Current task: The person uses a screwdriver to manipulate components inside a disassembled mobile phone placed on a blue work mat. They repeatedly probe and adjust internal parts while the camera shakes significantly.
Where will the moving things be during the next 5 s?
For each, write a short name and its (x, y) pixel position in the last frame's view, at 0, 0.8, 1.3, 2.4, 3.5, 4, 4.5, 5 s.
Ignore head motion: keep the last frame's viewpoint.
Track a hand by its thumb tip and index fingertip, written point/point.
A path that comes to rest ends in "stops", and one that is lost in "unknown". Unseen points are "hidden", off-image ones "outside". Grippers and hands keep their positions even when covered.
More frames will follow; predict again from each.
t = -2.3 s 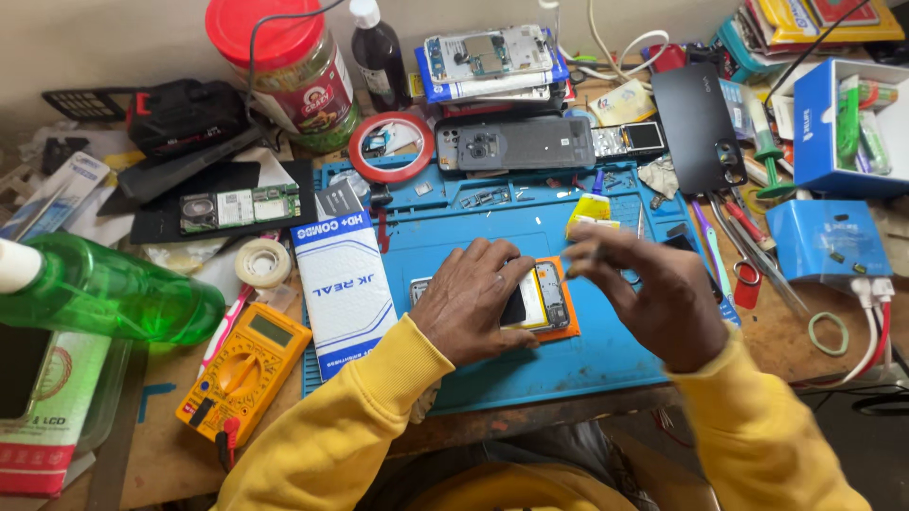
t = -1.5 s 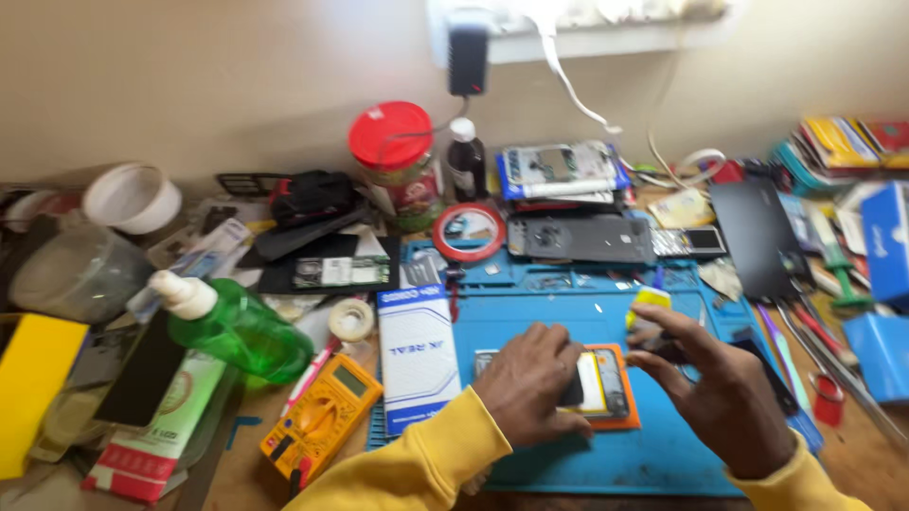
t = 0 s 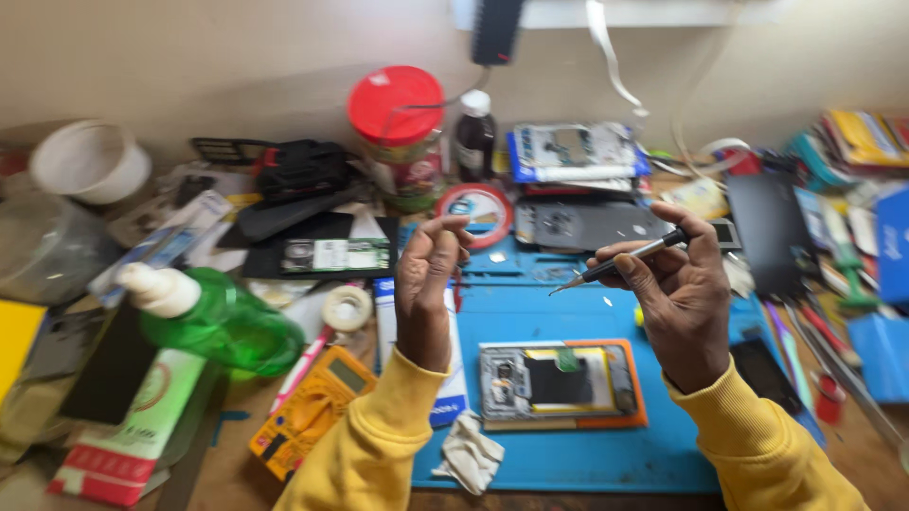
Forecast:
black and silver precision screwdriver: (625, 258) (714, 357) (712, 359) (710, 362) (666, 345) (659, 342) (654, 350) (610, 261)
left hand: (451, 237)/(469, 223) (613, 419)/(607, 348) (610, 420)/(607, 348) (615, 423)/(612, 338) (604, 433)/(618, 365) (600, 427)/(612, 376) (593, 424)/(602, 349) (639, 488)/(632, 430)
right hand: (623, 258)/(652, 208) (710, 355)/(756, 322) (708, 354)/(753, 323) (705, 360)/(750, 328) (645, 359)/(659, 314) (638, 357)/(658, 309) (640, 361)/(656, 311) (608, 257)/(632, 213)

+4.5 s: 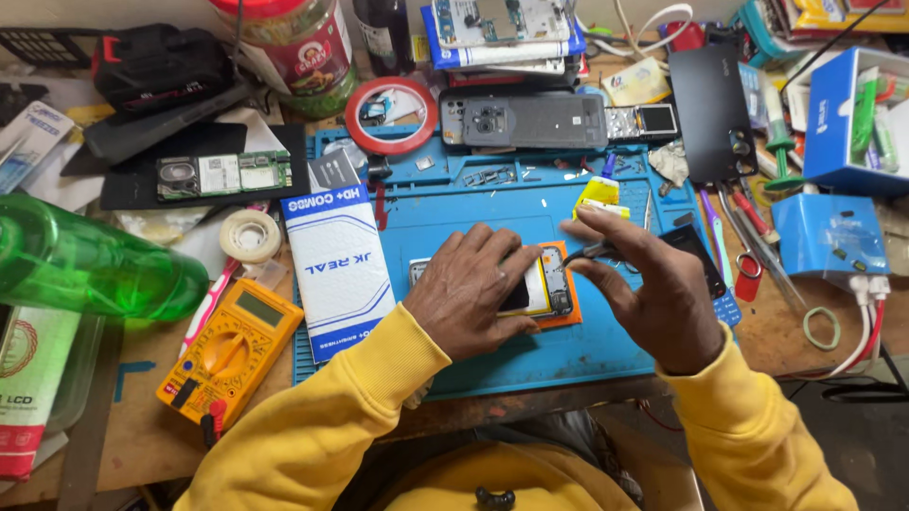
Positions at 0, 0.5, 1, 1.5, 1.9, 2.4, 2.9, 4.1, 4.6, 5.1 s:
black and silver precision screwdriver: (592, 251) (546, 152) (453, 129) (457, 121) (443, 136) (465, 132) (421, 169) (653, 233) stops
left hand: (530, 334)/(539, 255) (572, 394)/(567, 338) (558, 349)/(576, 333) (550, 345)/(574, 324) (553, 344)/(582, 323) (542, 327)/(549, 309) (400, 317)/(385, 268) (535, 336)/(540, 246) stops
right hand: (578, 265)/(596, 208) (543, 148)/(571, 87) (445, 142)/(449, 85) (454, 137)/(451, 75) (440, 150)/(439, 99) (460, 139)/(471, 85) (424, 177)/(427, 130) (647, 225)/(690, 197) stops

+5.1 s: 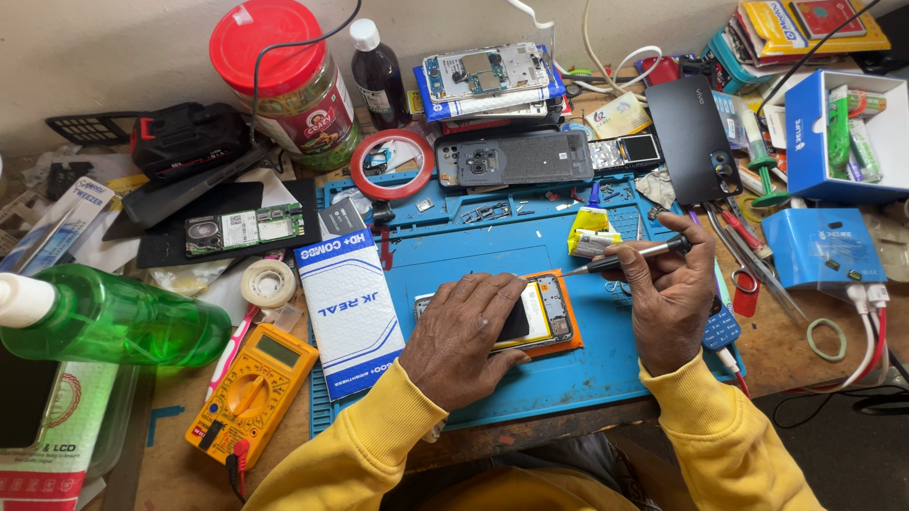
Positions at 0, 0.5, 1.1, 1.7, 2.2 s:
black and silver precision screwdriver: (629, 255) (628, 256) (629, 255) (585, 250) (569, 254)
left hand: (526, 365)/(522, 278) (527, 364)/(520, 279) (527, 364)/(520, 278) (429, 375)/(408, 284) (422, 380)/(396, 290)
right hand: (622, 249)/(660, 218) (624, 248)/(662, 217) (623, 249)/(661, 217) (561, 257)/(572, 211) (539, 262)/(544, 211)

